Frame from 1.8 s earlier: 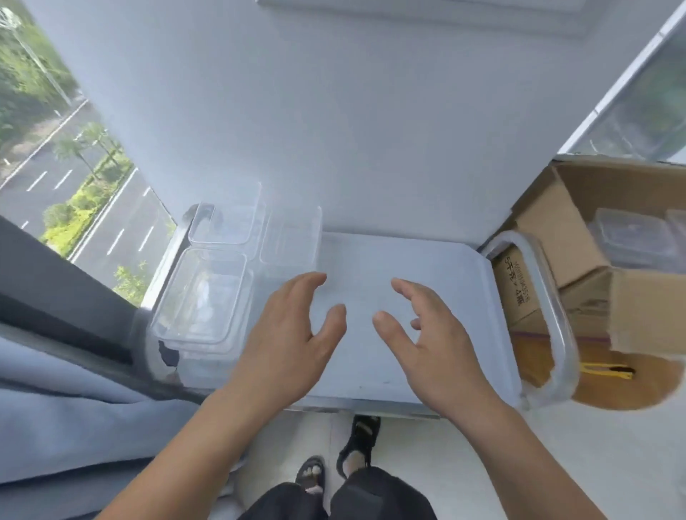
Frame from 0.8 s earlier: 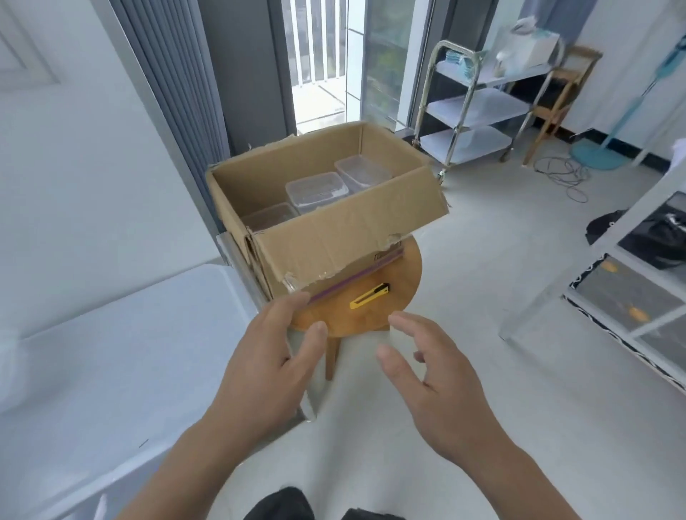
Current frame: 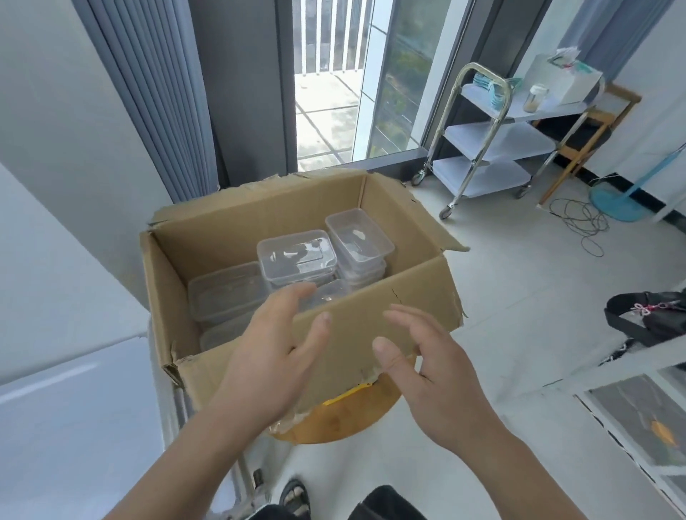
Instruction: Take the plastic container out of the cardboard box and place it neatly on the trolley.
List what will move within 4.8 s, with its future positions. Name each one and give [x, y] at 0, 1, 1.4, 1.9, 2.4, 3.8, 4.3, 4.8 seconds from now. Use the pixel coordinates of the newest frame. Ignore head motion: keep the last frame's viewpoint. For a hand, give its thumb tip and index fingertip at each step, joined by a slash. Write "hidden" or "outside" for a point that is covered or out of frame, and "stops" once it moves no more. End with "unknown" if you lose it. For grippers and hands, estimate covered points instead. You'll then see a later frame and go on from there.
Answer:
clear plastic container: [297, 258] [297, 258] [297, 258] [292, 257] [299, 258] [308, 223] [305, 222] [276, 215]
clear plastic container: [359, 236] [359, 236] [359, 236] [359, 236] [359, 236] [352, 244] [352, 239] [343, 205]
left hand: [324, 312]/[317, 276] [344, 228]/[323, 217] [300, 234]/[282, 230] [278, 246]/[259, 246] [282, 247]/[262, 247] [290, 216]/[293, 218] [287, 219]/[297, 218] [256, 208]/[263, 210]
right hand: [381, 337]/[378, 309] [374, 223]/[368, 213] [314, 226]/[315, 217] [299, 244]/[302, 227] [301, 252]/[312, 235] [346, 251]/[363, 221] [344, 244]/[366, 228] [350, 204]/[351, 170]

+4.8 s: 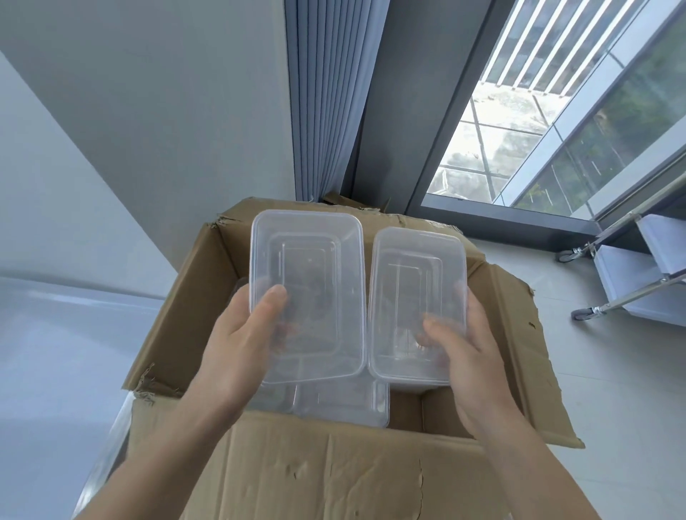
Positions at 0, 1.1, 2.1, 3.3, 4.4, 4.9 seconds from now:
clear plastic container: [308, 297] outside hidden outside outside outside
clear plastic container: [418, 306] outside hidden outside outside outside
right hand: [423, 316]/[449, 274] outside unknown

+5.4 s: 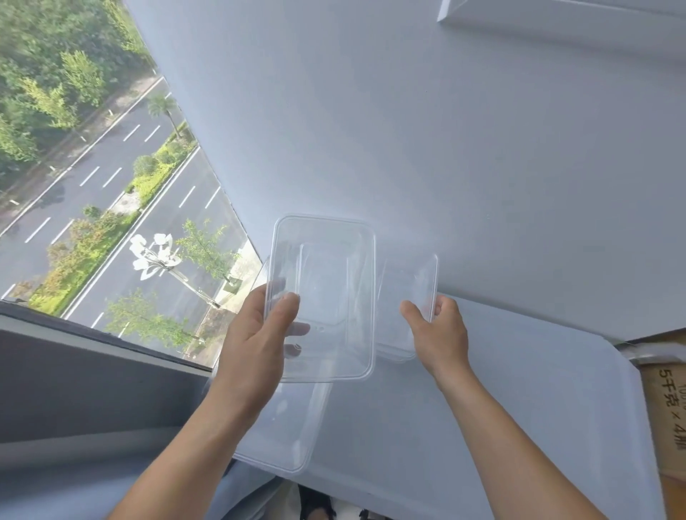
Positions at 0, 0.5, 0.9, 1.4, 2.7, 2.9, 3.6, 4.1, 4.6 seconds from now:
clear plastic container: [322, 298] [386, 335] [424, 397] [395, 441] [366, 409] [367, 410] [362, 400] stops
left hand: [293, 297]/[297, 284] [355, 336]/[356, 306] [401, 400]/[406, 397] [369, 454]/[374, 457] [337, 438]/[344, 454] [331, 451]/[337, 457] outside/[398, 503] outside outside
right hand: [407, 302]/[422, 307] [447, 337]/[426, 331] [450, 399]/[451, 400] [411, 441]/[419, 446] [380, 409]/[390, 424] [388, 416]/[396, 414] outside outside unknown

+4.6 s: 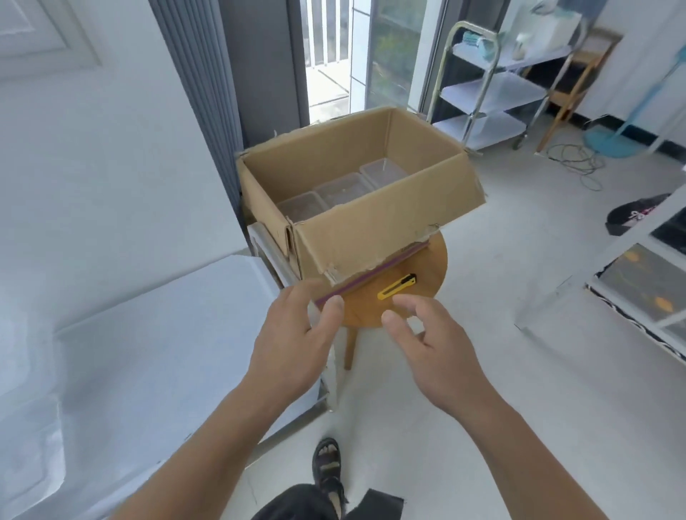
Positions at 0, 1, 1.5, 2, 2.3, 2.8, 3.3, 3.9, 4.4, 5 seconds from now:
clear plastic container: [301, 207] [301, 207] [301, 207] [301, 207] [301, 207] [294, 215] [300, 215] [298, 165] [297, 153] [275, 169]
clear plastic container: hidden [331, 213] [331, 213] [331, 213] [331, 213] [331, 213] [331, 213] [331, 213] [331, 213] [329, 252]
left hand: [333, 292]/[327, 274] [446, 159]/[426, 156] [370, 148]/[350, 149] [327, 166]/[309, 173] [313, 178]/[297, 187] [300, 183]/[283, 192] [298, 186]/[282, 195] [299, 168]/[284, 182] [291, 149]/[291, 155] [268, 161]/[263, 174]
right hand: [388, 309]/[389, 290] [480, 162]/[472, 157] [397, 138]/[390, 137] [340, 163]/[334, 164] [319, 181]/[313, 183] [303, 204]/[298, 199] [300, 203]/[300, 199] [306, 151]/[310, 149] [311, 136]/[310, 147] [320, 241]/[319, 239]

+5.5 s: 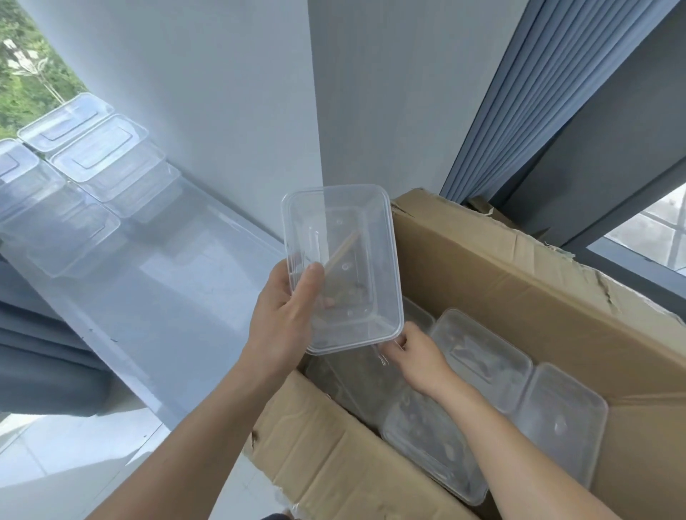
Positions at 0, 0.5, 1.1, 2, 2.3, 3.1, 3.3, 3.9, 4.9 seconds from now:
clear plastic container: [342, 269] [343, 271] [270, 383] outside hidden outside outside outside outside
clear plastic container: [359, 377] [395, 347] [428, 461] hidden hidden outside outside outside [5, 212]
left hand: [318, 259]/[321, 260] [313, 257]/[328, 258] [230, 364]/[243, 364] unknown
right hand: [379, 340]/[395, 348] [413, 341]/[434, 329] [460, 436]/[481, 398] outside outside outside outside outside [22, 223]/[33, 224]

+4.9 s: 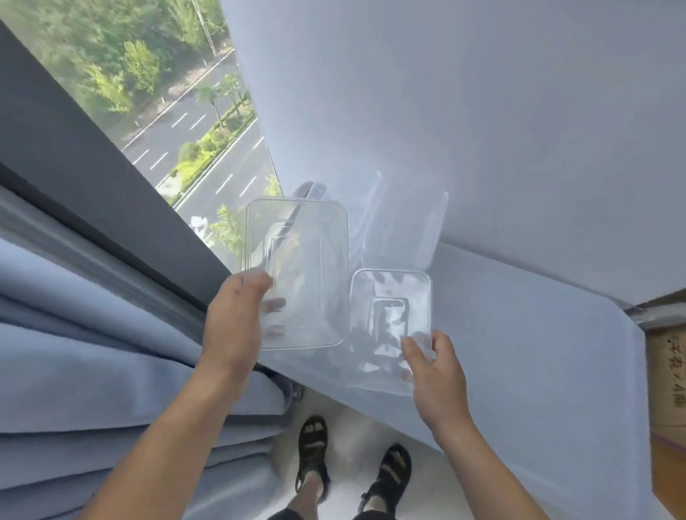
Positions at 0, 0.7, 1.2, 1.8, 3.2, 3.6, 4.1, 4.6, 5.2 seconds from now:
clear plastic container: [297, 273] [296, 253] [344, 268] [394, 320] [377, 307] [377, 307] [377, 307] [377, 307] hidden
clear plastic container: [390, 327] [372, 324] [368, 331] [368, 331] [368, 331] [368, 331] [368, 331] hidden hidden
left hand: [270, 270]/[275, 272] [273, 237]/[276, 243] [314, 247]/[317, 255] [359, 341]/[359, 343] [356, 377]/[349, 402] [414, 361]/[415, 335] outside outside outside
right hand: [406, 336]/[410, 333] [386, 334]/[384, 342] [421, 299]/[418, 287] [411, 321]/[415, 322] [409, 321]/[430, 316] [484, 363]/[504, 348] outside outside outside

